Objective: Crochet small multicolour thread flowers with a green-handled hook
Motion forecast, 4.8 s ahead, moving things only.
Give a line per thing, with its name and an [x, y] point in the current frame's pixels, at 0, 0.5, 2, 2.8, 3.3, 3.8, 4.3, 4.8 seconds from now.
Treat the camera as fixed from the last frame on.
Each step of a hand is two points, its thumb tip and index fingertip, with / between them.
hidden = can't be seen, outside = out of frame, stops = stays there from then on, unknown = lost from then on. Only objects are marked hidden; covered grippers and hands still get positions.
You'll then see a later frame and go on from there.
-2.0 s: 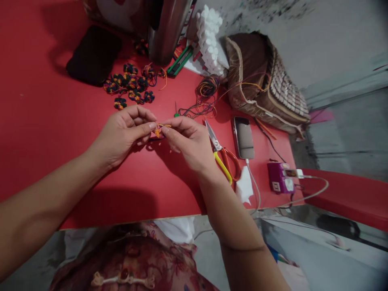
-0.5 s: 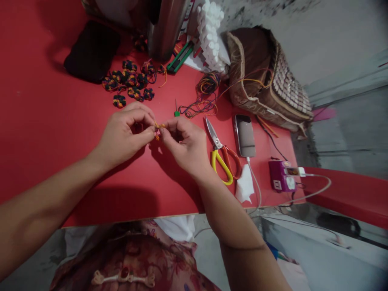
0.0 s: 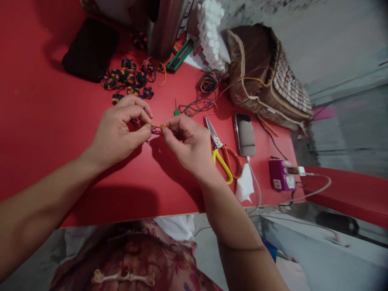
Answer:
multicolour crochet piece with thread: [155, 129] [157, 131] [161, 130] [161, 130] [159, 131] [161, 133] stops
left hand: [154, 126]/[150, 133] [157, 127]/[154, 133] [156, 127]/[154, 133] [156, 129]/[155, 134] [158, 127]/[152, 130] [160, 139]/[157, 139] stops
right hand: [161, 128]/[161, 135] [152, 133]/[159, 123] [162, 123]/[165, 125] [168, 128]/[165, 123] [168, 127]/[161, 129] [167, 121]/[170, 123] [168, 115]/[176, 121] [168, 126]/[175, 130]

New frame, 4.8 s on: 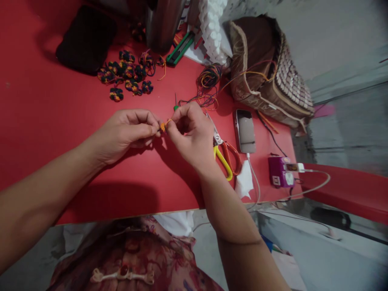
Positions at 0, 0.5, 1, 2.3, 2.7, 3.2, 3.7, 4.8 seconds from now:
multicolour crochet piece with thread: [162, 127] [167, 131] [163, 123] [162, 120] [165, 120] [179, 112] [186, 110] [160, 122]
left hand: [161, 136]/[155, 134] [163, 136]/[158, 136] [158, 120]/[152, 122] [167, 127]/[160, 135] [160, 126]/[162, 133] [162, 122]/[161, 125] [161, 128]/[161, 132] [168, 131]/[160, 140]
right hand: [168, 121]/[175, 126] [166, 105]/[170, 116] [170, 106]/[161, 109] [158, 113]/[164, 121] [161, 110]/[168, 122] [171, 103]/[177, 115] [177, 101]/[183, 113] [155, 121]/[164, 121]

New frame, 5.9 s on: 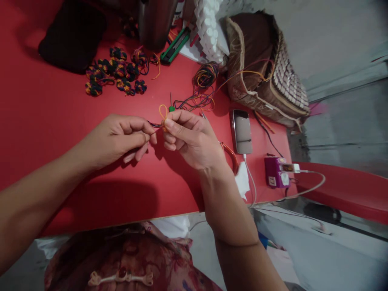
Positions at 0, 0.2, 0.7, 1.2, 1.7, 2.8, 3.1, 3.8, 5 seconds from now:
multicolour crochet piece with thread: [164, 124] [162, 126] [154, 123] [157, 127] [154, 129] [154, 132] [152, 133] [153, 132] [151, 127]
left hand: [154, 140]/[154, 144] [157, 139]/[154, 142] [156, 127]/[153, 142] [154, 125]/[151, 135] [156, 134]/[146, 137] [163, 136]/[150, 135] [165, 131]/[148, 136] [156, 131]/[150, 136] [154, 124]/[147, 127]
right hand: [160, 119]/[167, 125] [157, 119]/[162, 124] [156, 124]/[159, 116] [151, 126]/[165, 133] [152, 126]/[162, 131] [147, 134]/[160, 134] [149, 136]/[159, 134] [152, 135]/[158, 137] [147, 127]/[159, 128]

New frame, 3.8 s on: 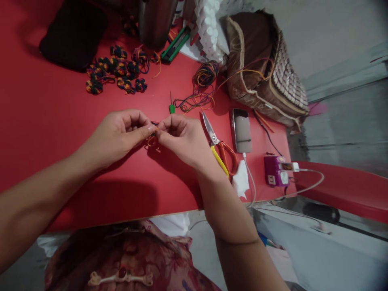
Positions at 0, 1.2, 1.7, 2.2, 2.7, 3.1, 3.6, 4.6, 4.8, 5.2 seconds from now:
multicolour crochet piece with thread: [154, 130] [152, 125] [157, 127] [156, 127] [151, 122] [140, 119] [139, 130] [158, 126] stops
left hand: [157, 129]/[151, 134] [155, 122]/[148, 125] [160, 125]/[151, 126] [160, 128]/[158, 117] [153, 124]/[146, 117] [145, 120]/[138, 115] [144, 120]/[139, 123] [162, 134]/[153, 125] [158, 122]/[154, 127] [163, 127]/[153, 127]
right hand: [153, 133]/[159, 135] [148, 125]/[159, 126] [148, 122]/[162, 131] [168, 100]/[170, 107] [159, 117]/[165, 117] [166, 103]/[171, 117] [139, 124]/[154, 138] [151, 115]/[161, 123] [153, 117]/[160, 123] [150, 112]/[162, 121]

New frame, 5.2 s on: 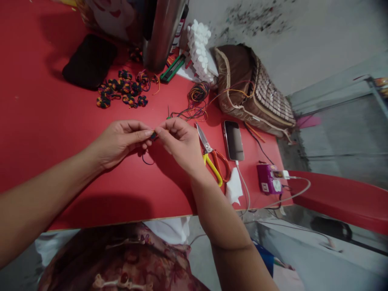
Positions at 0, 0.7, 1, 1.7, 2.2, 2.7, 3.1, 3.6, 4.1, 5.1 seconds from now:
multicolour crochet piece with thread: [154, 135] [148, 127] [149, 126] [148, 125] [151, 126] [153, 125] [154, 124] [153, 127] [155, 126] [165, 125]
green-handled crochet hook: [169, 119] [169, 119] [166, 127] [197, 125] [175, 130] [162, 132] [164, 130] [162, 132] [162, 133] [175, 128]
left hand: [160, 136]/[152, 136] [152, 125]/[147, 129] [154, 127]/[146, 127] [150, 126]/[145, 125] [156, 129]/[149, 129] [157, 130]/[149, 133] [160, 130]/[150, 137] [156, 129]/[149, 131] [159, 132]/[149, 135] [160, 144]/[157, 145]
right hand: [149, 124]/[160, 131] [174, 120]/[179, 126] [168, 134]/[175, 136] [183, 113]/[193, 120] [166, 117]/[170, 118] [153, 125]/[150, 115] [151, 127]/[153, 114] [152, 127]/[151, 115] [150, 127]/[153, 115] [165, 123]/[171, 117]

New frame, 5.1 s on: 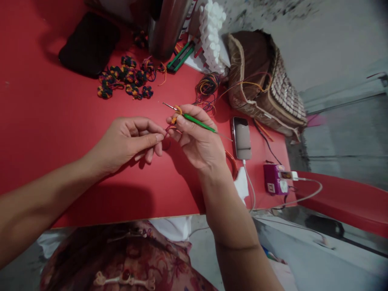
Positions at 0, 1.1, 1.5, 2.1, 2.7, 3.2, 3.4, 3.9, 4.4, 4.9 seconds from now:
multicolour crochet piece with thread: [174, 120] [172, 123] [177, 120] [195, 114] [199, 113] [175, 129] [172, 141] [178, 129] [159, 123] [155, 121]
green-handled crochet hook: [198, 122] [195, 124] [200, 123] [220, 121] [223, 119] [202, 130] [204, 137] [204, 129] [188, 134] [187, 134]
left hand: [166, 140]/[164, 141] [170, 140]/[164, 132] [164, 140]/[158, 142] [157, 142]/[152, 144] [164, 140]/[152, 141] [157, 108]/[162, 100] [169, 131]/[167, 130] [162, 105]/[151, 124] [173, 131]/[168, 107] [161, 127]/[157, 99]
right hand: [174, 117]/[180, 110] [170, 119]/[180, 111] [176, 118]/[183, 108] [194, 108]/[207, 105] [194, 108]/[208, 104] [173, 122]/[187, 122] [169, 133]/[183, 131] [175, 121]/[185, 118] [163, 122]/[166, 122] [165, 120]/[158, 119]

